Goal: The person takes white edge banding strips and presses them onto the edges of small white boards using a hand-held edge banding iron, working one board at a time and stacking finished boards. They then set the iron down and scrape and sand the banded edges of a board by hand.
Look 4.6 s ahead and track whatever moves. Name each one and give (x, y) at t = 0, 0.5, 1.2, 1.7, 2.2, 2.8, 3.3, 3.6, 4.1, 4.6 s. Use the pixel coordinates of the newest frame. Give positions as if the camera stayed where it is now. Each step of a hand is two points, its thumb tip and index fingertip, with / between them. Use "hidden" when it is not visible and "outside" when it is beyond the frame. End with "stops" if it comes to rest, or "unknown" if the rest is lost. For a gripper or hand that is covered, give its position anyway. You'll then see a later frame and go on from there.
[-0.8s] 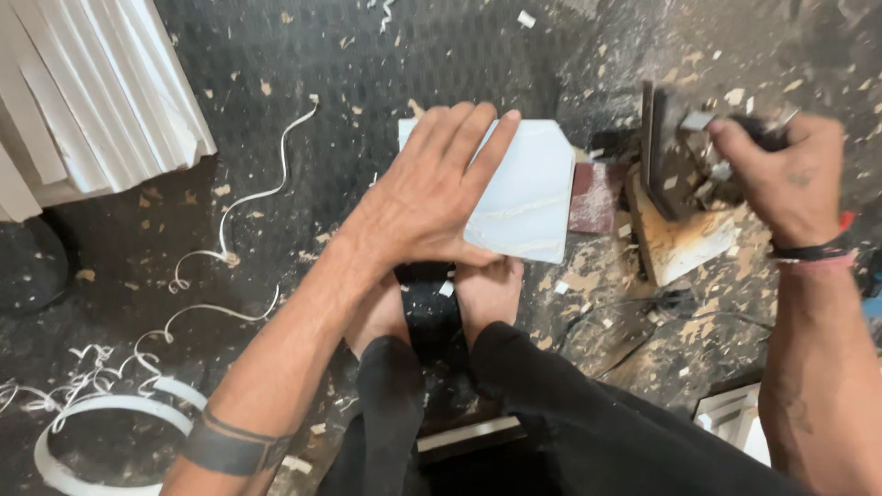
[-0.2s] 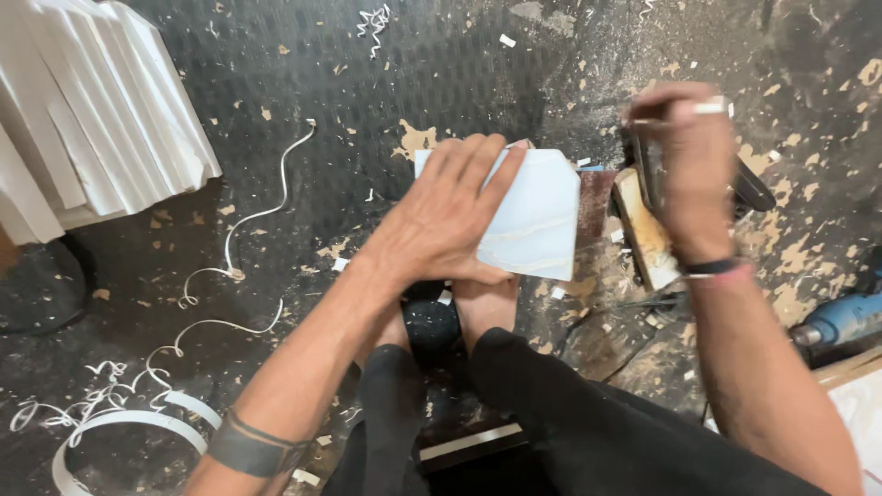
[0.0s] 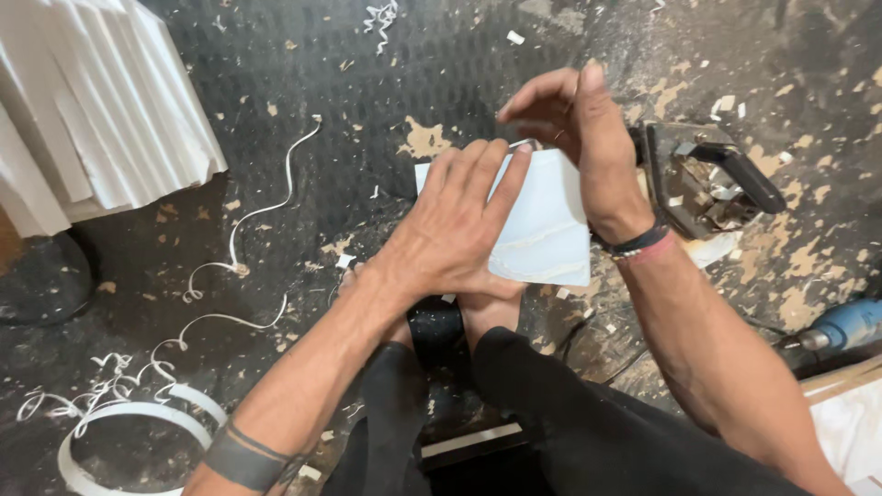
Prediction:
white marbled board with cut corner: (510, 216) (499, 226) (481, 205) (375, 91) (422, 84) outside stops
small white board: hidden hidden hidden outside outside outside outside outside (389, 106) (404, 121)
dark metal scraper blade: hidden hidden hidden (518, 175) (513, 173) (506, 169) (504, 158) (504, 160) (497, 163) (517, 174)
left hand: (515, 293)/(524, 145) (502, 300)/(515, 160) (496, 275)/(488, 138) (414, 150)/(366, 44) (430, 150)/(420, 44) (456, 80)/outside outside (26, 144)/outside (447, 139)/(395, 73) (411, 171)/(460, 94)
right hand: (612, 80)/(528, 113) (579, 80)/(498, 129) (573, 120)/(515, 109) (505, 194)/(541, 143) (504, 191)/(535, 147) (495, 187)/(524, 145) (492, 178)/(520, 141) (492, 177)/(518, 141) (495, 168)/(513, 144) (516, 149)/(523, 135)

